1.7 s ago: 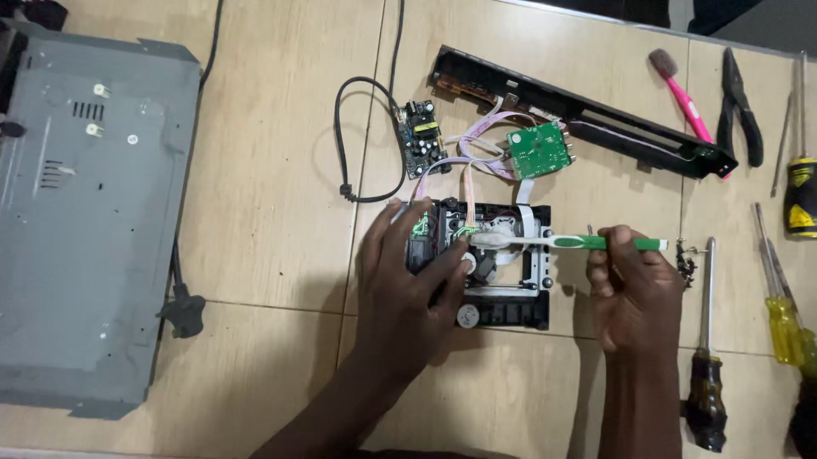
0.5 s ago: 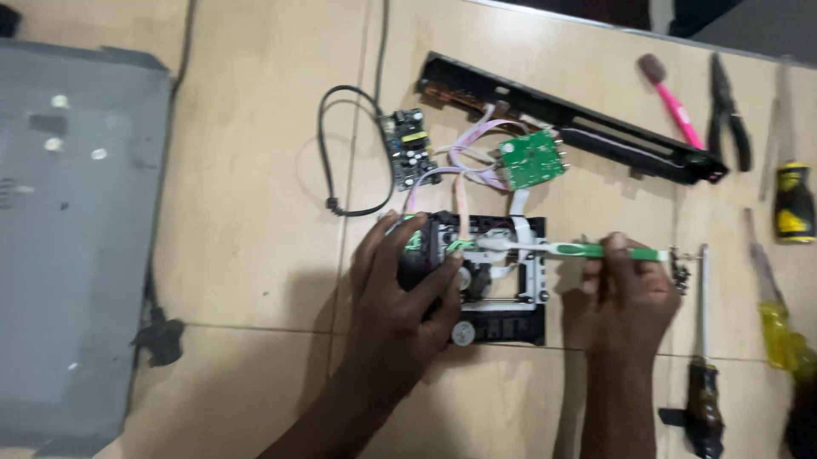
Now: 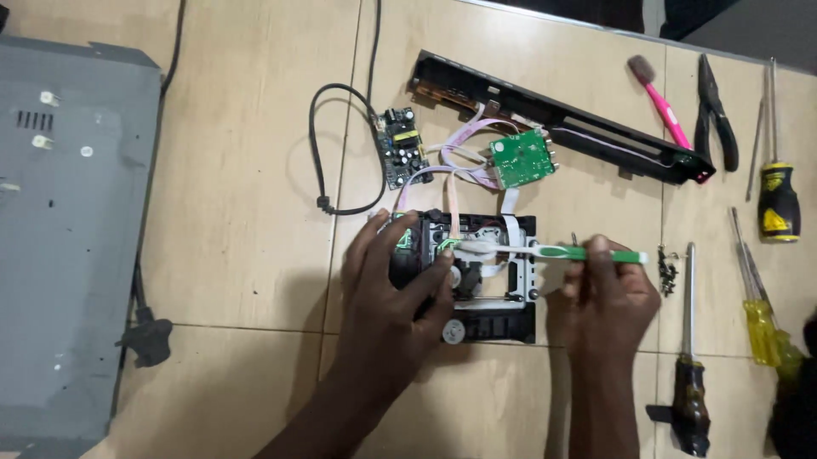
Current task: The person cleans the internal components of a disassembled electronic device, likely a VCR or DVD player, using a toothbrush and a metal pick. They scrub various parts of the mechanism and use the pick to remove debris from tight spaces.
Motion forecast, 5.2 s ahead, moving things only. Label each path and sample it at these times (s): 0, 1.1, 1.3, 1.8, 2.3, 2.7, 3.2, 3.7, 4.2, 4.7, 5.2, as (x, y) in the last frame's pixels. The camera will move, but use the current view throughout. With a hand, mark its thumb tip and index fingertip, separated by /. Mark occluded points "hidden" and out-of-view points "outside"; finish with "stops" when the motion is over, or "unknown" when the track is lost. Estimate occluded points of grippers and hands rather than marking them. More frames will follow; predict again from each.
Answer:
green and white toothbrush: (551, 252) (561, 245) (532, 242) (527, 241) (524, 238) (527, 247) (529, 241) stops
left hand: (447, 276)/(449, 260) (436, 293)/(443, 273) stops
right hand: (596, 243)/(587, 249) (614, 238)/(602, 245) (575, 227)/(562, 244) (570, 227)/(561, 238) (569, 226)/(558, 237) (569, 227)/(559, 236) (574, 225)/(569, 235) stops

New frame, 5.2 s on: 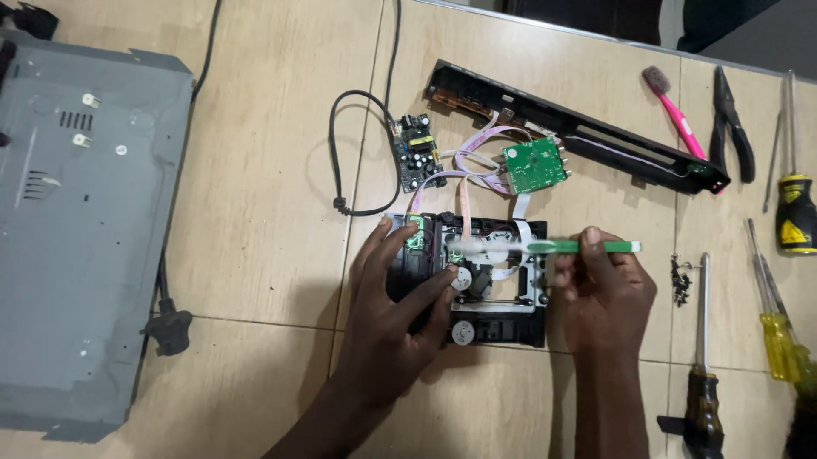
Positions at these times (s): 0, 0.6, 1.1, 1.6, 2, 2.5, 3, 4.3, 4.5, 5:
green and white toothbrush: (544, 246) (540, 255) (548, 253) (546, 238) (543, 229) (538, 242) stops
right hand: (588, 234)/(580, 243) (582, 239)/(571, 246) (593, 238)/(584, 243) (589, 215)/(578, 220) (585, 211)/(577, 212) (576, 225)/(566, 240) (586, 230)/(579, 233) (585, 239)/(573, 251) (583, 235)/(576, 246) (584, 238)/(576, 243)

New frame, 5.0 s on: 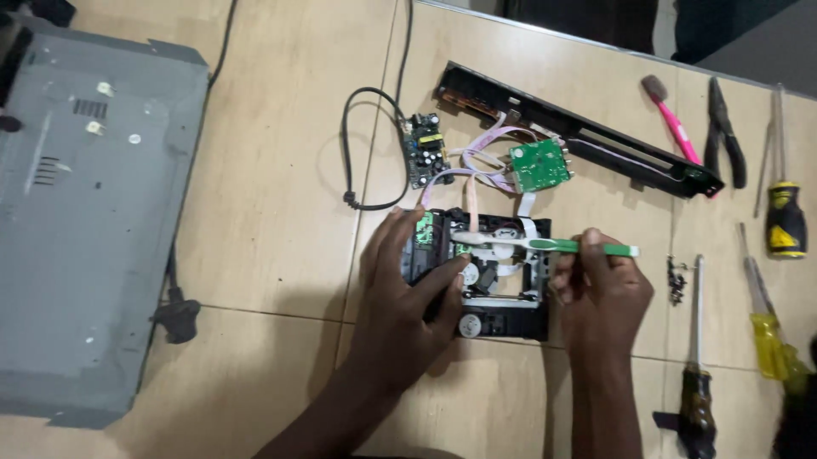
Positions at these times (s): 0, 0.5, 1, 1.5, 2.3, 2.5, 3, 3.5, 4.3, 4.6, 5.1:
green and white toothbrush: (545, 244) (556, 252) (551, 254) (560, 253) (557, 255) (615, 264) (565, 248) (562, 246) (564, 253) (578, 253) (567, 250)
left hand: (457, 277)/(464, 260) (457, 278)/(467, 260) (457, 279)/(467, 261) (459, 280)/(469, 259) (459, 280)/(471, 261) (465, 279)/(473, 258) (485, 280)/(491, 254) (486, 279)/(493, 255) (477, 280)/(488, 255) (463, 275)/(475, 258) (460, 274)/(473, 260)
right hand: (588, 234)/(580, 240) (603, 244)/(589, 250) (595, 247)/(585, 254) (607, 246)/(598, 249) (603, 248)/(594, 250) (670, 265)/(659, 269) (607, 242)/(594, 249) (606, 234)/(594, 247) (610, 245)/(602, 252) (630, 243)/(613, 255) (615, 240)/(604, 251)

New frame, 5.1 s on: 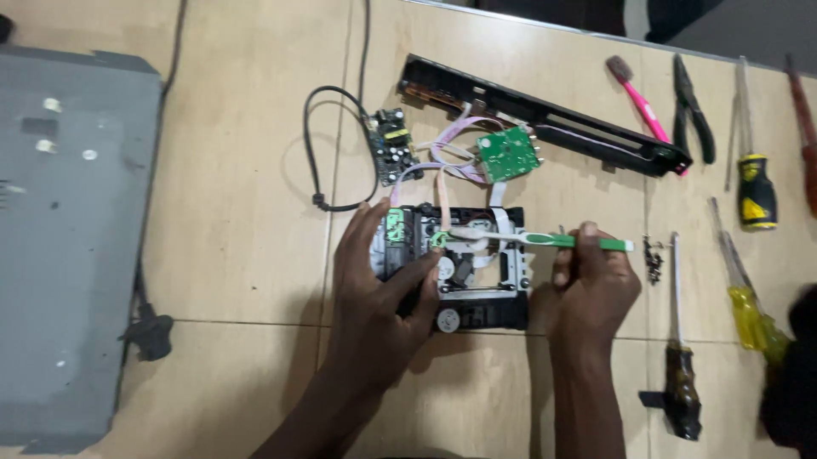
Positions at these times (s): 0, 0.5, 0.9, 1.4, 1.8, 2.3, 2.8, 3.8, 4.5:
green and white toothbrush: (541, 238) (541, 241) (529, 242) (533, 242) (516, 245) (551, 243) (539, 238) (516, 241) (516, 240)
right hand: (587, 225)/(577, 237) (587, 229)/(574, 242) (576, 228)/(563, 237) (578, 231)/(566, 241) (561, 232)/(547, 252) (601, 233)/(589, 239) (587, 228)/(573, 239) (559, 221)/(548, 237) (558, 222)/(548, 231)

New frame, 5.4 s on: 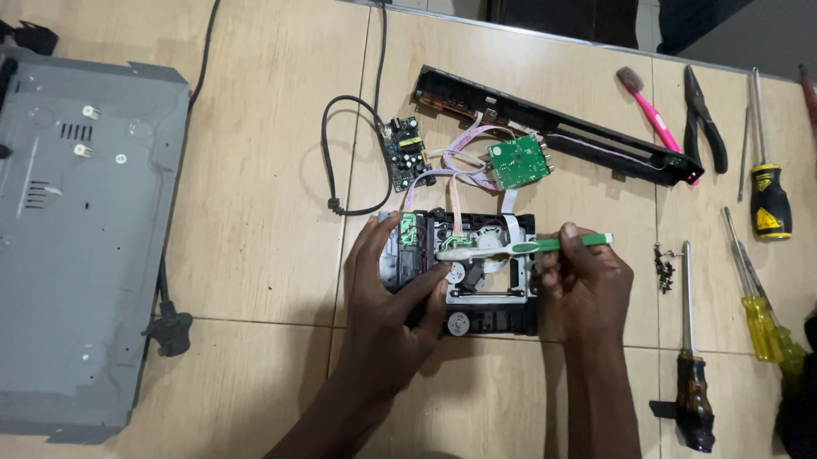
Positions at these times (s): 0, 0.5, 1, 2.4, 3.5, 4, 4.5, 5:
green and white toothbrush: (525, 247) (535, 256) (480, 311) (472, 317) (477, 305) (476, 307) (476, 297) (475, 318)
left hand: (435, 280)/(448, 266) (438, 289)/(446, 266) (450, 295)/(448, 257) (447, 288)/(449, 265) (448, 298)/(451, 263) (458, 292)/(450, 251) (453, 282)/(457, 249) (441, 291)/(456, 253)
right hand: (564, 228)/(557, 243) (571, 261)/(566, 271) (505, 350)/(495, 317) (495, 358)/(487, 323) (497, 341)/(491, 310) (491, 346)/(491, 311) (489, 335)/(490, 297) (494, 368)/(484, 320)

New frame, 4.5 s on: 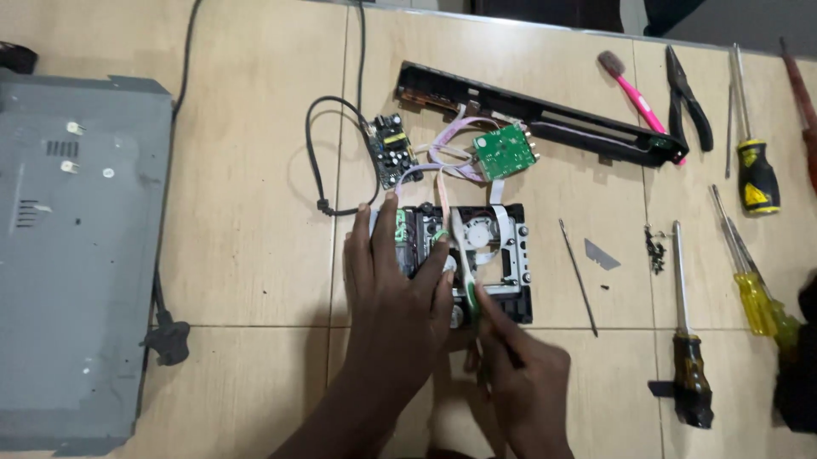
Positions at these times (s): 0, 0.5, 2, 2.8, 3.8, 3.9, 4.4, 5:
green and white toothbrush: (470, 288) (470, 309) (479, 286) (554, 254) (525, 223) (517, 235) (503, 187) (464, 164)
left hand: (444, 275)/(446, 241) (433, 284)/(446, 246) (443, 280)/(441, 252) (451, 298)/(446, 260) (449, 299)/(443, 259) (449, 298)/(444, 262) (465, 326)/(437, 263) (473, 328)/(435, 258)
right hand: (485, 325)/(483, 288) (491, 358)/(479, 310) (491, 320)/(489, 285) (618, 255)/(588, 261) (572, 206)/(558, 219) (563, 210)/(544, 231) (531, 135)/(532, 156) (466, 114)/(483, 139)

